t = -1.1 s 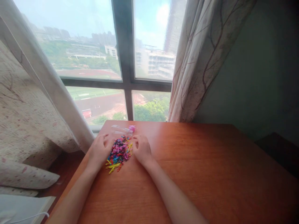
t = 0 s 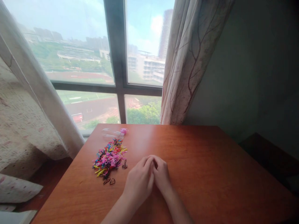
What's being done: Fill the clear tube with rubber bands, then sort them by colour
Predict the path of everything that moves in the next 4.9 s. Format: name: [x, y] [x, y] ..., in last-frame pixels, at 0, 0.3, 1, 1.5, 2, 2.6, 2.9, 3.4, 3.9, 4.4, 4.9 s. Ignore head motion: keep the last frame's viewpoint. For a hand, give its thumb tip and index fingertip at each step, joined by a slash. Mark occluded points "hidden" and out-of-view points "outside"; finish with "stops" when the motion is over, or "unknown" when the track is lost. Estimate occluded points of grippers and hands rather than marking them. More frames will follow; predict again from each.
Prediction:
left hand: [150, 171]/[156, 162] [153, 161]/[157, 161] stops

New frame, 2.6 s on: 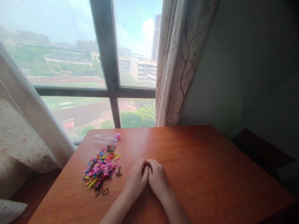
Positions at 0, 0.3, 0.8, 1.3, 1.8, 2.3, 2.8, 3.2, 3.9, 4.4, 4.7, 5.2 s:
left hand: [147, 168]/[150, 168] [147, 168]/[150, 168] [147, 167]/[150, 169] [147, 168]/[150, 168] [147, 168]/[150, 168] [147, 168]/[150, 169] [147, 168]/[150, 169] [147, 168]/[150, 170] [147, 169]/[150, 170] [143, 177]/[147, 176] [133, 174]/[137, 175] [97, 155]/[97, 152]
right hand: [150, 168]/[143, 167] [151, 168]/[143, 167] [150, 168]/[143, 167] [150, 168]/[143, 167] [150, 167]/[143, 166] [150, 168]/[143, 168] [150, 168]/[143, 167] [150, 167]/[143, 167] [150, 168]/[143, 168] [150, 169]/[143, 169] [149, 168]/[142, 170] [127, 163]/[124, 160]

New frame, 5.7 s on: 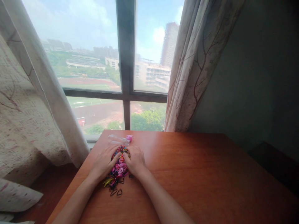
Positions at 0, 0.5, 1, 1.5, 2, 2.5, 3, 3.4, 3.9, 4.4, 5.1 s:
pile of colourful rubber bands: [119, 168] [124, 170] [141, 171] [161, 171] [154, 174] stops
left hand: [120, 153]/[121, 147] [128, 159]/[131, 152] [146, 161]/[149, 154] [166, 167]/[168, 156] [126, 156]/[125, 152] [134, 159]/[136, 157] [134, 167]/[136, 158] [119, 205]/[128, 169] [144, 173]/[144, 160] [157, 161]/[156, 155] [146, 159]/[150, 155]
right hand: [124, 154]/[125, 150] [130, 155]/[127, 153] [149, 155]/[145, 155] [168, 151]/[164, 157] [163, 154]/[160, 156] [163, 154]/[159, 157] [163, 153]/[159, 157] [164, 152]/[160, 156] [163, 153]/[159, 157] [160, 155]/[156, 157] [160, 155]/[155, 156]

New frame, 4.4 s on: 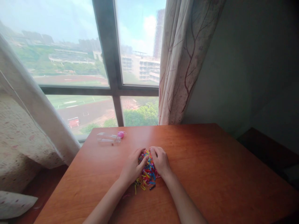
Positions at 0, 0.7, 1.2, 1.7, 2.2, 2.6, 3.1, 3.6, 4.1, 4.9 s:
pile of colourful rubber bands: [146, 169] [144, 170] [142, 171] [143, 169] [145, 169] [144, 170] [141, 175] [140, 177] [143, 173] [141, 177]
left hand: [148, 156]/[148, 150] [138, 155]/[142, 151] [130, 184]/[129, 172] [130, 184]/[133, 188] [139, 158]/[142, 158] [137, 158]/[143, 154] [131, 164]/[138, 164] [113, 150]/[115, 147] [107, 145]/[107, 134] [105, 144]/[106, 135]
right hand: [152, 149]/[148, 152] [151, 150]/[147, 151] [143, 150]/[139, 146] [155, 149]/[152, 147] [155, 160]/[148, 150] [153, 163]/[144, 152] [150, 166]/[143, 167] [147, 169]/[141, 168] [122, 206]/[120, 198] [124, 137]/[116, 132]

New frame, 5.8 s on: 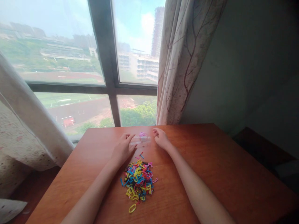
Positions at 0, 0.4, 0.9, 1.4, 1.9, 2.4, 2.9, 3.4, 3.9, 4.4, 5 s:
pile of colourful rubber bands: [139, 180] [139, 180] [143, 179] [145, 168] [142, 169] stops
left hand: [135, 144]/[135, 135] [131, 145]/[128, 135] [140, 179]/[140, 162] [146, 165]/[149, 151] [138, 171]/[139, 153] [123, 211]/[129, 181] [128, 190]/[132, 193] [125, 183]/[128, 182] [129, 185]/[129, 175] [133, 180]/[134, 173] [127, 153]/[126, 158]
right hand: [157, 137]/[152, 132] [144, 153]/[139, 153] [151, 160]/[145, 156] [148, 158]/[145, 150] [150, 153]/[145, 149] [160, 173]/[156, 161] [152, 187]/[151, 188] [137, 208]/[136, 203] [145, 184]/[141, 185] [158, 163]/[155, 164] [155, 153]/[151, 157]

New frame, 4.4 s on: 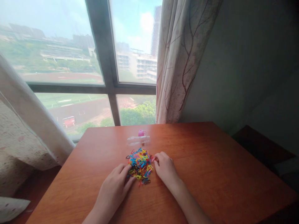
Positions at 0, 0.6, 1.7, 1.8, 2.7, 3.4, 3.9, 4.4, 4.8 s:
left hand: [132, 176]/[133, 170] [126, 151]/[126, 156] [131, 156]/[137, 154] [130, 155]/[136, 154] [128, 154]/[131, 152] stops
right hand: [157, 161]/[154, 161] [154, 151]/[150, 154] [151, 153]/[143, 150] [152, 152]/[144, 149] [155, 181]/[155, 181] [144, 187]/[146, 189] [139, 183]/[143, 186] [153, 147]/[151, 155] [153, 152]/[150, 156]

